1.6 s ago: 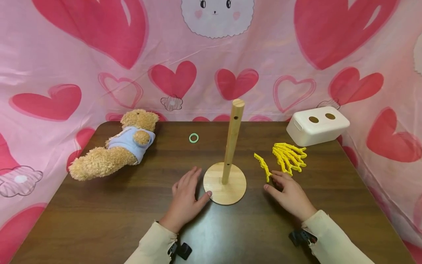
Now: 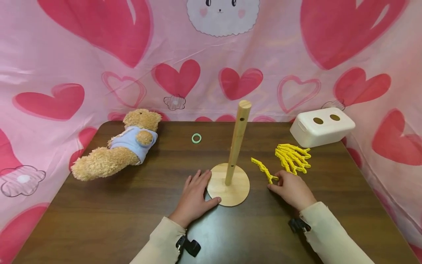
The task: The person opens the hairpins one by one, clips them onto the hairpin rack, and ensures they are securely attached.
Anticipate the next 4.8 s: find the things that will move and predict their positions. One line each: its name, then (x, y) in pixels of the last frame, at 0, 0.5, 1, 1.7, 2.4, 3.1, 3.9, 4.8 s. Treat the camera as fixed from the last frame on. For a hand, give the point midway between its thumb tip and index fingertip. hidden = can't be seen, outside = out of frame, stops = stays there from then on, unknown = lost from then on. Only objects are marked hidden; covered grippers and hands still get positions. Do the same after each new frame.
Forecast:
yellow alligator hair clip: (264, 169) (263, 165) (261, 160) (258, 162) (253, 168) (244, 167) (236, 166) (235, 166)
right hand: (272, 185) (274, 175) (272, 170) (272, 172) (268, 178) (259, 175) (252, 174) (252, 173)

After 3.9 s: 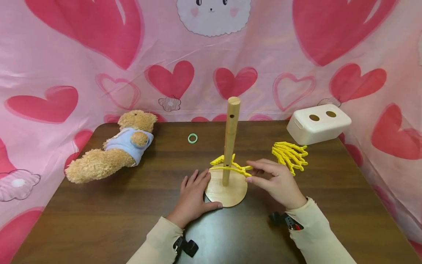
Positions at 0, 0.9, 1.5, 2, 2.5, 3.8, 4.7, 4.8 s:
yellow alligator hair clip: (280, 158) (280, 158) hidden hidden (281, 161) (277, 161) (268, 162) (268, 162)
right hand: (247, 173) (247, 171) (257, 170) (274, 163) (283, 164) (285, 171) (277, 176) (277, 176)

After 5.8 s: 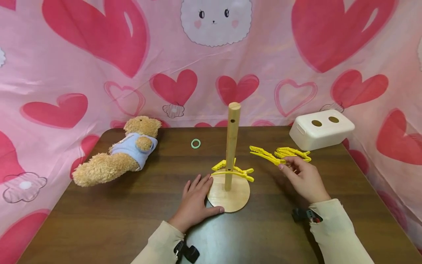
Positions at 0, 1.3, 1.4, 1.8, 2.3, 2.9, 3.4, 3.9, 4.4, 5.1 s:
yellow alligator hair clip: (267, 156) (252, 164) (251, 165) (242, 166) (238, 165) stops
right hand: (282, 165) (270, 174) (268, 175) (261, 175) (255, 172) (251, 169) (250, 170) (251, 172) (264, 168) (278, 165)

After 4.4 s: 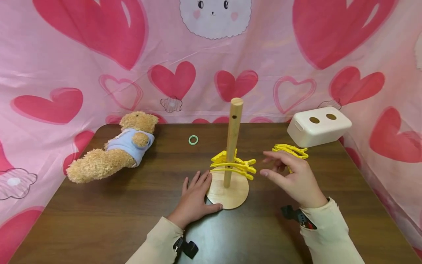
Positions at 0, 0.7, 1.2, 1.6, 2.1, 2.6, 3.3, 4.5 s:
yellow alligator hair clip: hidden hidden hidden (281, 155) (275, 158) (276, 163) (274, 159) (270, 157)
right hand: (263, 165) (276, 162) (275, 165) (272, 166) (269, 167) (275, 165) (280, 168) (278, 165)

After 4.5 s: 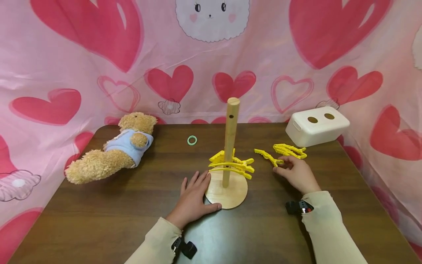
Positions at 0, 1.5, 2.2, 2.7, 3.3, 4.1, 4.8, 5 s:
yellow alligator hair clip: (268, 157) (266, 149) (253, 155) (249, 155) (241, 155) (238, 155) (234, 156) (233, 156)
right hand: (277, 165) (284, 155) (270, 163) (268, 162) (263, 158) (258, 159) (251, 161) (251, 162)

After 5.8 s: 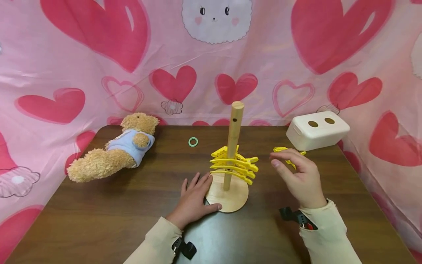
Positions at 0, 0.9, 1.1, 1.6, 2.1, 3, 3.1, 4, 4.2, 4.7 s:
right hand: (273, 160) (286, 159) (292, 158) (298, 161) (304, 165) (305, 171) (305, 170) (302, 154) (302, 152) (304, 148)

